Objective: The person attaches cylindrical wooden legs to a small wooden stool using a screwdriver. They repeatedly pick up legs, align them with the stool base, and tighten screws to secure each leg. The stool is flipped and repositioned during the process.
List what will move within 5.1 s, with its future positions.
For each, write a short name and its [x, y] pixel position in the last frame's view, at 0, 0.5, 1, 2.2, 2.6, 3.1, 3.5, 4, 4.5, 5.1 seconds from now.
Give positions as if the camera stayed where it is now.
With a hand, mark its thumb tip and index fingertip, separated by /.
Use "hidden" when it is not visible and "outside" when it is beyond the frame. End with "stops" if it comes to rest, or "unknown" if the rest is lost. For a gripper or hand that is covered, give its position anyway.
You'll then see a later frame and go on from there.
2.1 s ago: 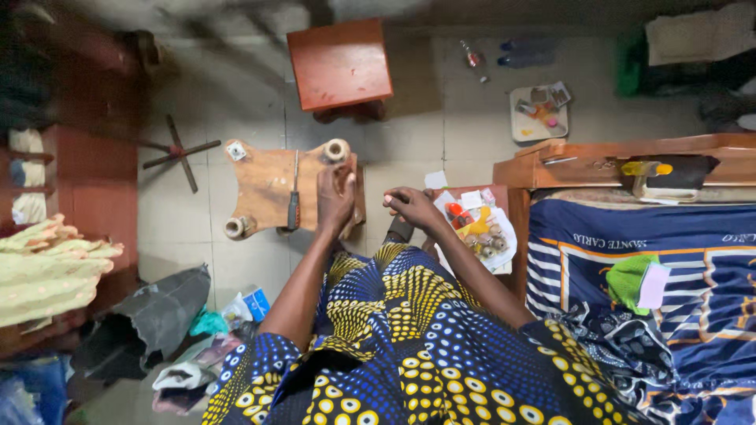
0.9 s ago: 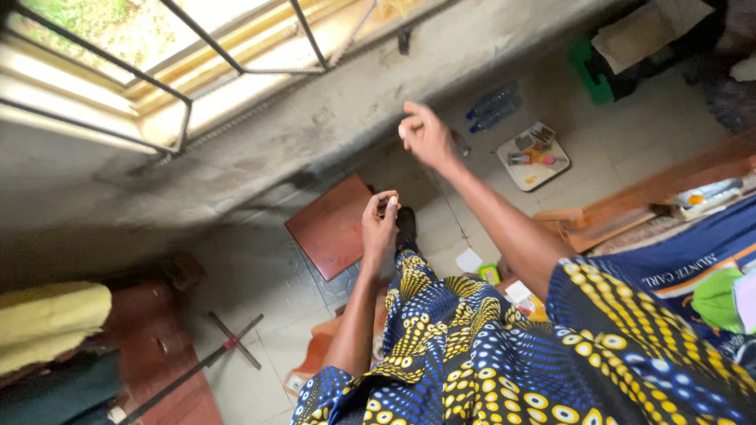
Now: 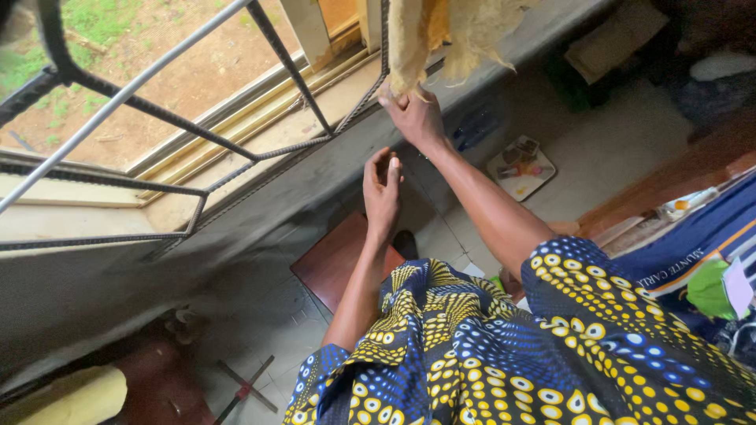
cream cylindrical stool leg: hidden hidden hidden [462, 221] [476, 292] [440, 395] outside outside outside outside
small round leg cap: hidden [365, 156] [383, 165] [421, 224] [435, 293] [391, 356] [358, 404] outside outside outside
left hand: [397, 163]/[390, 151] [355, 146]/[354, 141] [391, 155]/[386, 150] [432, 223]/[418, 213] [443, 288]/[429, 277] [408, 393]/[403, 380] outside outside outside outside/[322, 417]
right hand: [381, 100]/[398, 100] [374, 142]/[373, 105] [389, 38]/[399, 26] [469, 217]/[458, 207] [460, 293]/[461, 291] [427, 414]/[417, 398] outside outside outside [356, 420]/outside

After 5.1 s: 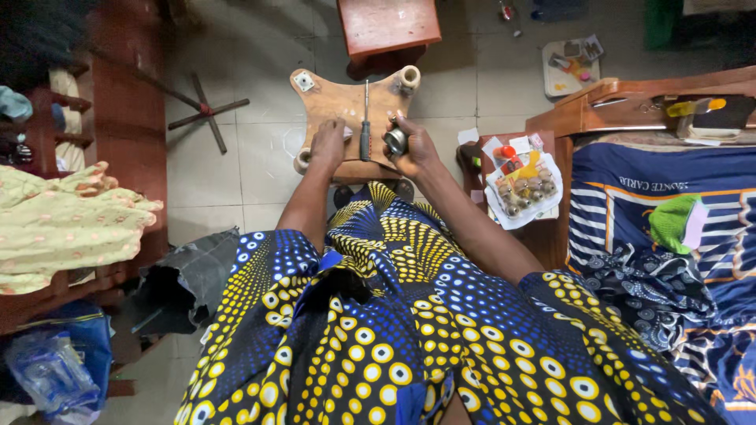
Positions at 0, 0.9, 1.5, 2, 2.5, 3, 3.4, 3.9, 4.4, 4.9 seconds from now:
cream cylindrical stool leg: [396, 142] [390, 134] [381, 127] [355, 136] [358, 131] [338, 131] [366, 136] [389, 135] [390, 141] [390, 142]
left hand: [343, 141]/[342, 119] [396, 153]/[377, 117] [387, 148]/[380, 104] [363, 156]/[349, 105] [367, 151]/[351, 98] [353, 146]/[320, 101] [374, 155]/[354, 105] [384, 152]/[377, 122] [370, 139]/[373, 142] [371, 146]/[375, 153]
right hand: [399, 114]/[394, 120] [397, 111]/[383, 117] [391, 108]/[370, 108] [370, 130]/[367, 118] [373, 132]/[367, 112] [377, 137]/[364, 116] [378, 143]/[376, 112] [399, 137]/[388, 121] [394, 141]/[385, 129] [404, 142]/[384, 129]

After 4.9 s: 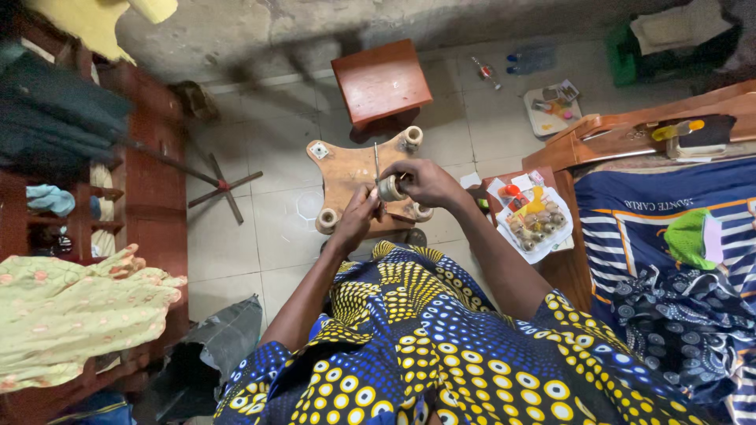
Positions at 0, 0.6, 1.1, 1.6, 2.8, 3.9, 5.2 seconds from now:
black-handled screwdriver: [377, 162] [377, 162] [377, 162] [427, 168] [360, 157] [356, 166] [364, 168]
cream cylindrical stool leg: [391, 188] [404, 196] [387, 196] [373, 207] [365, 162] stops
left hand: [374, 193]/[379, 199] [387, 200]/[384, 195] [396, 209]/[385, 184] [385, 217]/[365, 196] [373, 176]/[361, 148] stops
right hand: [403, 186]/[385, 176] [408, 193]/[404, 182] [421, 181]/[428, 175] [399, 197]/[412, 184] [413, 162]/[415, 147] [405, 164]/[397, 147] [385, 155]/[401, 148]

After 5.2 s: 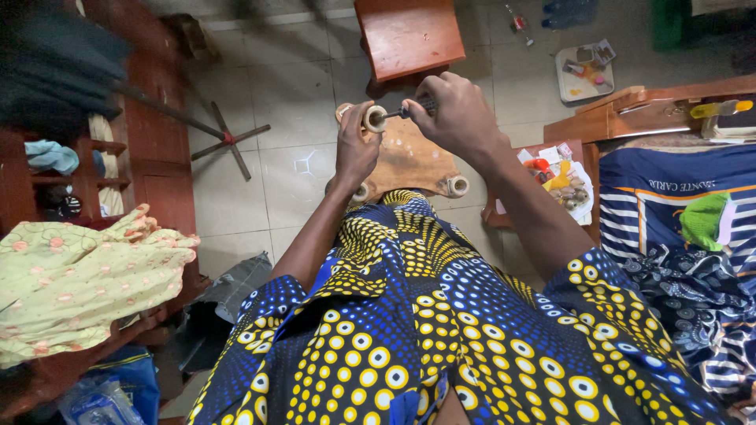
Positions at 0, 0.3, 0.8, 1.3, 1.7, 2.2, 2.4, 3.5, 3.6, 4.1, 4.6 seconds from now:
black-handled screwdriver: [408, 112] [406, 111] [382, 103] [375, 99] [373, 96] [365, 97] [362, 98] [361, 102] [362, 100] [363, 99] [382, 112]
cream cylindrical stool leg: [374, 118] [369, 123] [359, 121] [361, 114] [362, 115] [354, 114] [353, 113] [352, 119] [356, 123] [363, 124] [362, 122]
left hand: [384, 132]/[372, 102] [379, 134]/[366, 106] [367, 134]/[357, 109] [364, 125]/[358, 103] [364, 127]/[360, 103] [357, 123]/[354, 105] [353, 120]/[352, 100] [361, 118]/[355, 104] [360, 119]/[359, 108] [360, 121]/[362, 100] [361, 130]/[362, 111]
right hand: [405, 105]/[423, 98] [398, 113]/[410, 77] [381, 111]/[387, 80] [376, 111]/[383, 94] [367, 103]/[382, 95] [350, 102]/[374, 98] [350, 104]/[378, 100] [339, 100]/[381, 100] [342, 101]/[383, 103] [360, 107]/[372, 92] [382, 113]/[395, 104]

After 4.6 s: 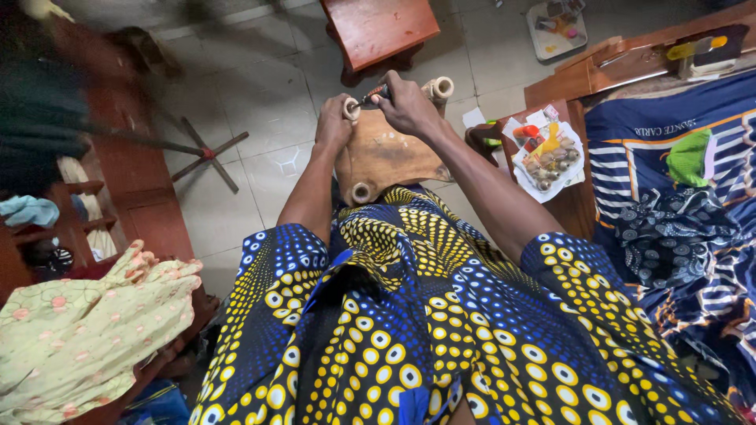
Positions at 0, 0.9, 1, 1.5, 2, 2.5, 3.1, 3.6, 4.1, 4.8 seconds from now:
black-handled screwdriver: [374, 96] [359, 95] [358, 93] [354, 92] [352, 87] [352, 87] [350, 88] [349, 85] hidden hidden
left hand: [352, 118]/[350, 98] [356, 121]/[346, 99] [357, 122]/[347, 99] [356, 121]/[346, 97] [355, 113]/[347, 98] [350, 105]/[348, 101] stops
right hand: [374, 97]/[387, 85] [359, 98]/[366, 84] [359, 101]/[365, 86] [355, 99]/[362, 85] [336, 96]/[367, 88] [334, 97]/[369, 87] [339, 90]/[369, 89] [338, 90]/[368, 84] [345, 91]/[360, 86] [350, 109]/[349, 86]

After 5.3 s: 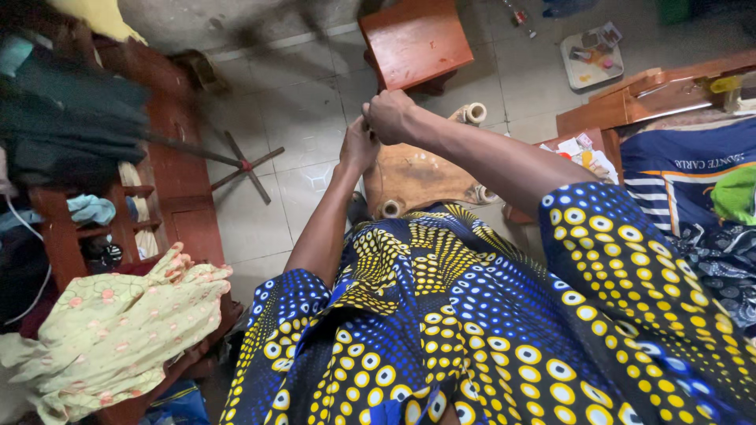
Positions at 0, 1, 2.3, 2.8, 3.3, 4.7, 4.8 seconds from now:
black-handled screwdriver: hidden hidden [489, 123] [638, 160] [677, 161] [696, 156] [703, 153]
left hand: [376, 130]/[376, 115] [380, 139]/[376, 132] [480, 143]/[467, 132] [641, 165]/[632, 152] [718, 168]/[713, 157] [709, 172]/[699, 164] [713, 167]/[705, 158]
right hand: [383, 128]/[379, 113] [375, 146]/[379, 135] [488, 131]/[485, 135] [626, 169]/[627, 169] [680, 161]/[679, 165] [685, 161]/[704, 159] [687, 156]/[699, 160]

